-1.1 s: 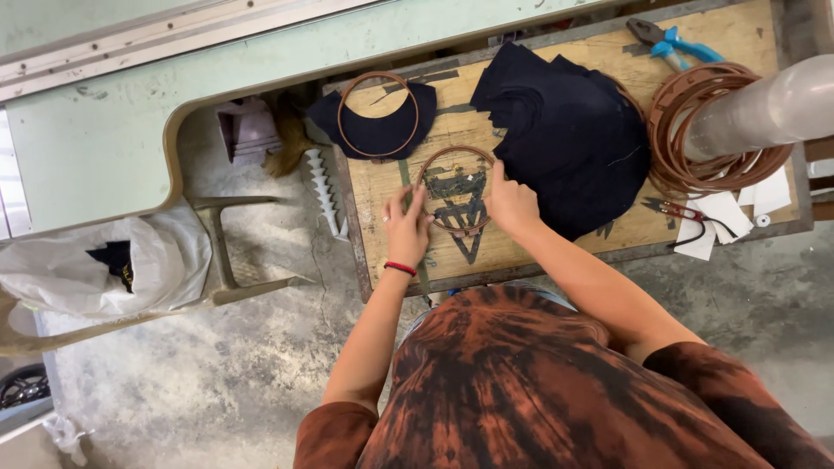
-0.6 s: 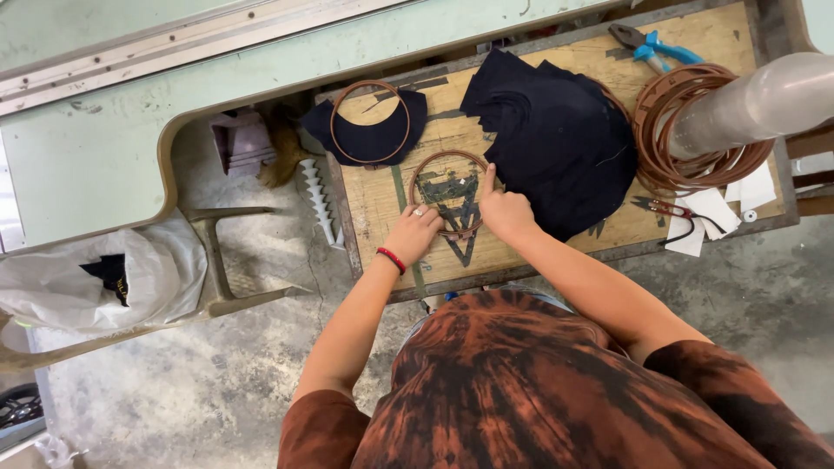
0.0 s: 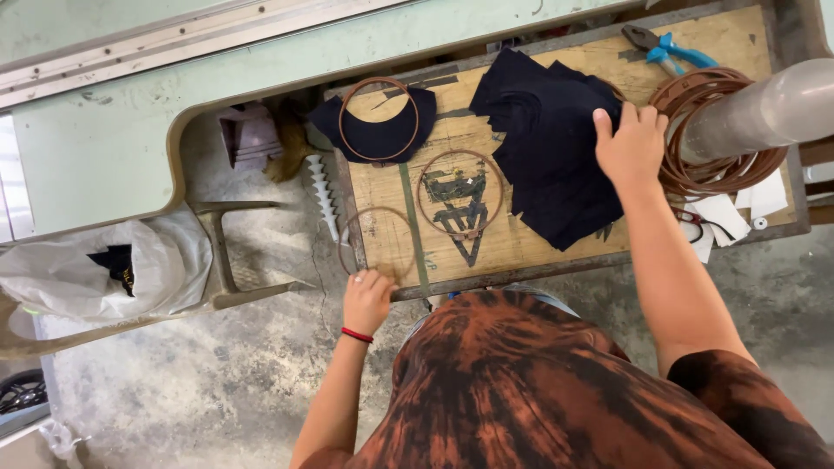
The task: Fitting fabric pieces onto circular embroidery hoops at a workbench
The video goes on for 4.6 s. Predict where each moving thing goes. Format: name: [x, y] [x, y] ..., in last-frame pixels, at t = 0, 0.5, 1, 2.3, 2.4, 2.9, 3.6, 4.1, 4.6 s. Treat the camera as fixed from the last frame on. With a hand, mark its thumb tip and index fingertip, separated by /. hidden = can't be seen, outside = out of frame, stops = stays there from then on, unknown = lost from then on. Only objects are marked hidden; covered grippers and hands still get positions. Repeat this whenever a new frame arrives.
thin brown inner hoop ring: [377, 245] [400, 256] stops
curved navy fabric piece: hidden [565, 147] [563, 142] [548, 134] [555, 130] [567, 154] stops
left hand: [402, 283]/[394, 285] [424, 278]/[418, 273] [430, 262]/[429, 257] [420, 248]/[423, 243] [424, 245]/[427, 239] [431, 250]/[434, 243] [392, 252]/[383, 239] [365, 264]/[361, 262] [365, 260]/[360, 260]
right hand: [596, 114]/[616, 108] [591, 108]/[615, 110] [591, 105]/[612, 89] [585, 104]/[591, 83] [608, 93]/[620, 72] [608, 116]/[629, 130] [606, 120]/[633, 119] [610, 122]/[627, 121] [615, 124]/[628, 96]

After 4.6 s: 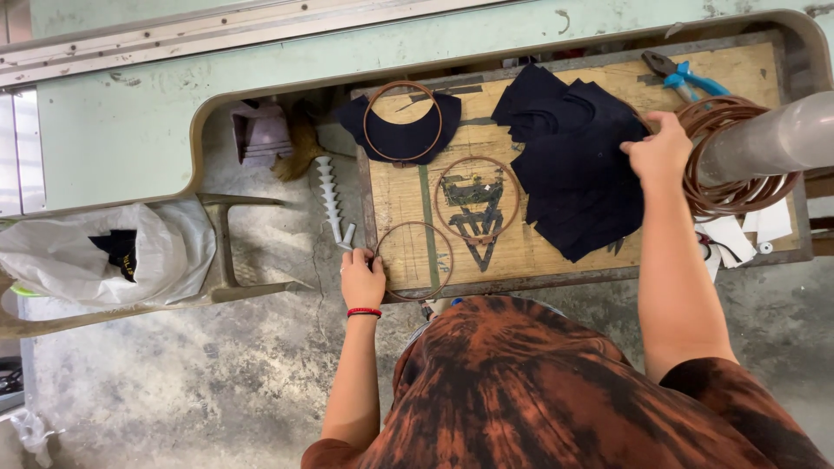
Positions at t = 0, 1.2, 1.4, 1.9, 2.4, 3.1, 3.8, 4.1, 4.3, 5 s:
thin brown inner hoop ring: [413, 261] [413, 261] [413, 261] [413, 261] [413, 261] [415, 259] [483, 194] [484, 191] [484, 189] [473, 184]
curved navy fabric piece: [586, 164] [479, 244] [476, 230] [475, 224] [473, 220] [468, 225] [475, 222] stops
left hand: [376, 258]/[371, 258] [461, 242]/[426, 207] [454, 232]/[438, 197] [478, 266]/[483, 226] [463, 240]/[480, 221] [399, 246]/[388, 225] [438, 189]/[433, 195] [444, 184]/[433, 178] [462, 186]/[445, 165] [468, 189]/[447, 161]
right hand: [631, 142]/[645, 117] [510, 243]/[503, 231] [510, 224]/[498, 215] [510, 207]/[496, 199] [507, 208]/[494, 197] [478, 237]/[476, 212] [523, 191]/[510, 173] [519, 184]/[512, 170] [505, 178]/[504, 159] [475, 189]/[490, 157]

